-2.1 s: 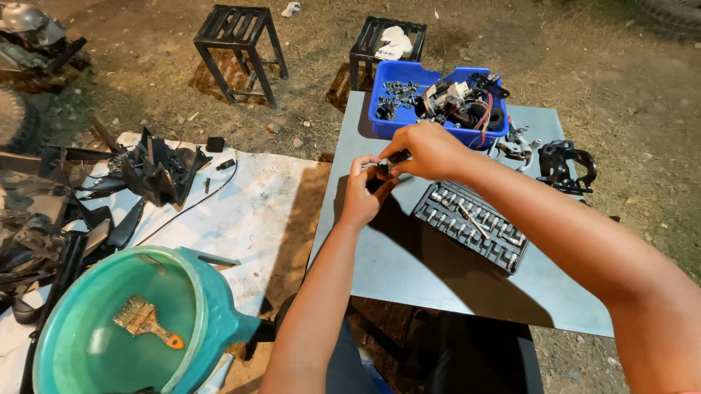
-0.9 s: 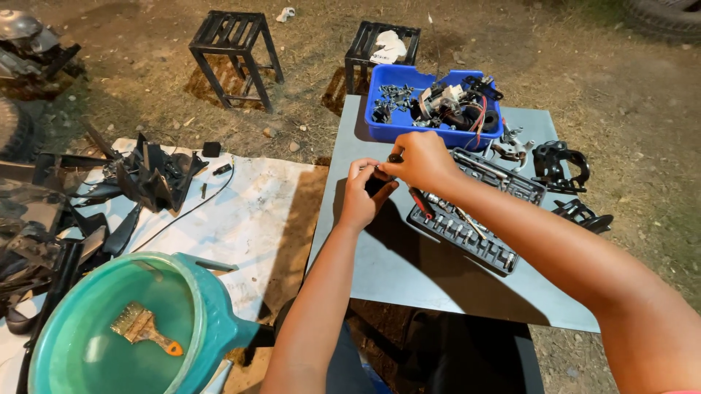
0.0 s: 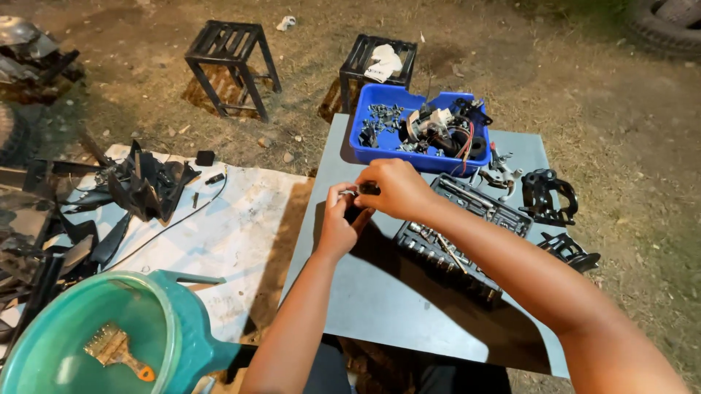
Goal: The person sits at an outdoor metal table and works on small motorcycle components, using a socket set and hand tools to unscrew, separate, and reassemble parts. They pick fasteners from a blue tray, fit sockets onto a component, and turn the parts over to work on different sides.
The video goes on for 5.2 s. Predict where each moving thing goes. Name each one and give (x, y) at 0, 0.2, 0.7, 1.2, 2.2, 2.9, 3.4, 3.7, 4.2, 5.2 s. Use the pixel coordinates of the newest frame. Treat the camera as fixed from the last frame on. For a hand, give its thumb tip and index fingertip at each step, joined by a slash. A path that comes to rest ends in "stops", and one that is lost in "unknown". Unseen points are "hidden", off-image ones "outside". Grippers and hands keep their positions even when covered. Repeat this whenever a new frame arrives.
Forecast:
ratchet wrench with red and black handle: (372, 189) (373, 189) (370, 186) (379, 189) (388, 190) (381, 187) (384, 186) (394, 205) (390, 189) (390, 190)
right hand: (360, 203)/(361, 186) (371, 208)/(355, 195) (359, 198)/(364, 186) (370, 204)/(361, 186) (378, 205)/(366, 189) (365, 199)/(364, 181) (369, 198)/(373, 180) (368, 192)/(378, 178) (376, 206)/(367, 188) (373, 210)/(365, 189)

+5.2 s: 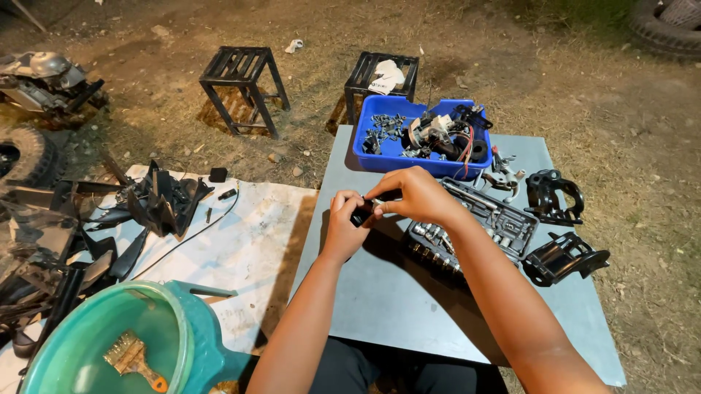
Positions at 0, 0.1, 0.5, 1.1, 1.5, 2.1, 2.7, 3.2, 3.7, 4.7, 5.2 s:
ratchet wrench with red and black handle: (393, 195) (393, 194) (396, 217) (391, 190) (384, 191) (390, 189) (392, 194) (403, 214) (389, 196) stops
left hand: (378, 215)/(363, 206) (378, 215)/(364, 205) (380, 214)/(367, 207) (374, 216)/(365, 211) (377, 215)/(368, 206) (379, 215)/(365, 207) (378, 219)/(364, 207) (377, 220)/(367, 205) (380, 218)/(366, 209) (382, 216)/(377, 208) (379, 218)/(376, 214)
right hand: (378, 215)/(368, 195) (378, 210)/(370, 194) (370, 194)/(383, 185) (375, 202)/(373, 187) (369, 198)/(374, 183) (371, 197)/(376, 181) (378, 216)/(367, 197) (372, 197)/(381, 185) (381, 217)/(365, 199) (384, 214)/(364, 205) (380, 210)/(362, 199)

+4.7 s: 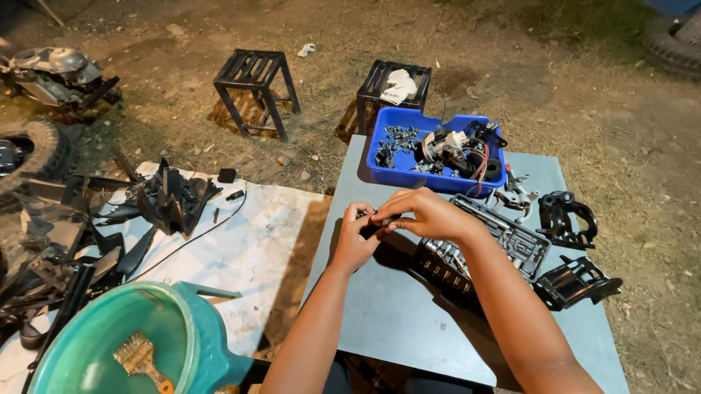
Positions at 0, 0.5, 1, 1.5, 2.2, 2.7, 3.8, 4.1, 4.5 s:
small black motorcycle component: (370, 228) (371, 229) (371, 228) (372, 226) (380, 284) (421, 293) (458, 251) (459, 257) (460, 251)
ratchet wrench with red and black handle: (392, 218) (395, 213) (394, 214) (395, 209) (428, 257) (464, 275) (508, 238) (501, 247) (497, 240)
left hand: (389, 231)/(385, 222) (386, 232)/(384, 227) (389, 228)/(382, 225) (386, 230)/(384, 223) (398, 282)/(392, 266) (446, 300)/(439, 284) (490, 266)/(472, 245) (490, 268)/(469, 253) (479, 252)/(470, 238)
right hand: (393, 229)/(373, 219) (389, 225)/(371, 213) (389, 225)/(371, 216) (389, 222)/(372, 211) (401, 286)/(382, 262) (461, 298)/(426, 270) (488, 248)/(485, 239) (481, 255)/(476, 241) (478, 239)/(488, 235)

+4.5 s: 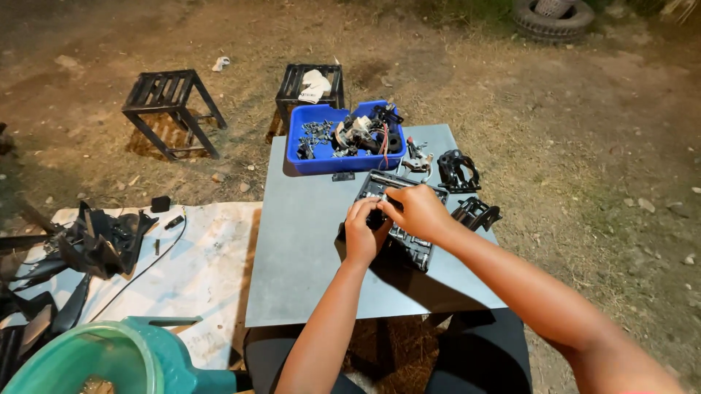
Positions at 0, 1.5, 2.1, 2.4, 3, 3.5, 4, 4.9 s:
ratchet wrench with red and black handle: (395, 202) (404, 190) (406, 187) (401, 189) (417, 212) (408, 183) (404, 186) (414, 194)
left hand: (390, 216)/(380, 206) (394, 213)/(383, 209) (396, 212)/(382, 202) (394, 205)/(385, 204) (401, 213)/(383, 193) (397, 210)/(389, 199) (393, 206)/(387, 198) (397, 211)/(390, 207)
right hand: (381, 205)/(389, 200) (386, 192)/(400, 198) (388, 197)/(392, 192) (384, 193)/(394, 193) (384, 190)/(401, 198) (396, 197)/(388, 188) (391, 199)/(382, 188) (407, 207)/(381, 203)

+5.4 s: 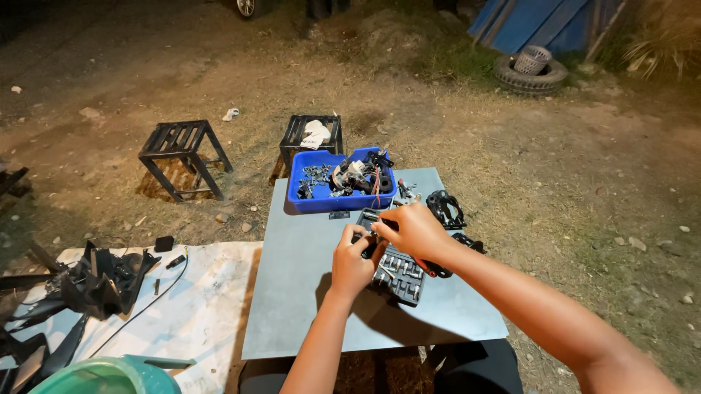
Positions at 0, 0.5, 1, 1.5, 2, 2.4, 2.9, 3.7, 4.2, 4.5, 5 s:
ratchet wrench with red and black handle: (405, 245) (394, 220) (394, 227) (399, 219) (409, 225) (398, 216) stops
left hand: (386, 243)/(376, 242) (392, 246)/(376, 236) (387, 247)/(379, 241) (380, 245)/(378, 237) (393, 249)/(388, 236) (383, 239)/(378, 235) (386, 236)/(375, 226) stops
right hand: (376, 228)/(385, 230) (382, 232)/(376, 219) (381, 241)/(368, 230) (384, 232)/(376, 215) (387, 233)/(388, 217) (378, 225)/(383, 215) (381, 224)/(381, 210) (384, 228)/(380, 212) (381, 221)/(377, 207) (384, 224)/(383, 214) (380, 222)/(386, 215)

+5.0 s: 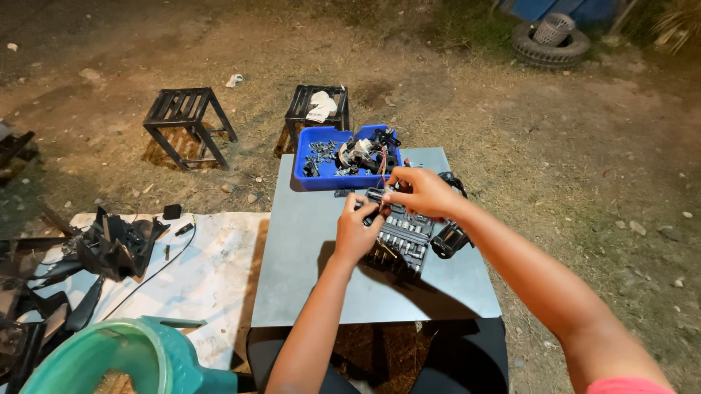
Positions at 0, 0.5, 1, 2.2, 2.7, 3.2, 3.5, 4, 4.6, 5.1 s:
ratchet wrench with red and black handle: (403, 188) (402, 214) (406, 181) (398, 215) (412, 203) (400, 185) (413, 205) (403, 180) (400, 184) (403, 214)
right hand: (385, 198)/(391, 191) (382, 196)/(404, 192) (392, 202)/(383, 184) (375, 197)/(396, 193) (383, 202)/(391, 187) (385, 205)/(374, 186) (381, 196)/(394, 190) (390, 201)/(379, 183) (383, 197)/(386, 183) (380, 195)/(399, 189)

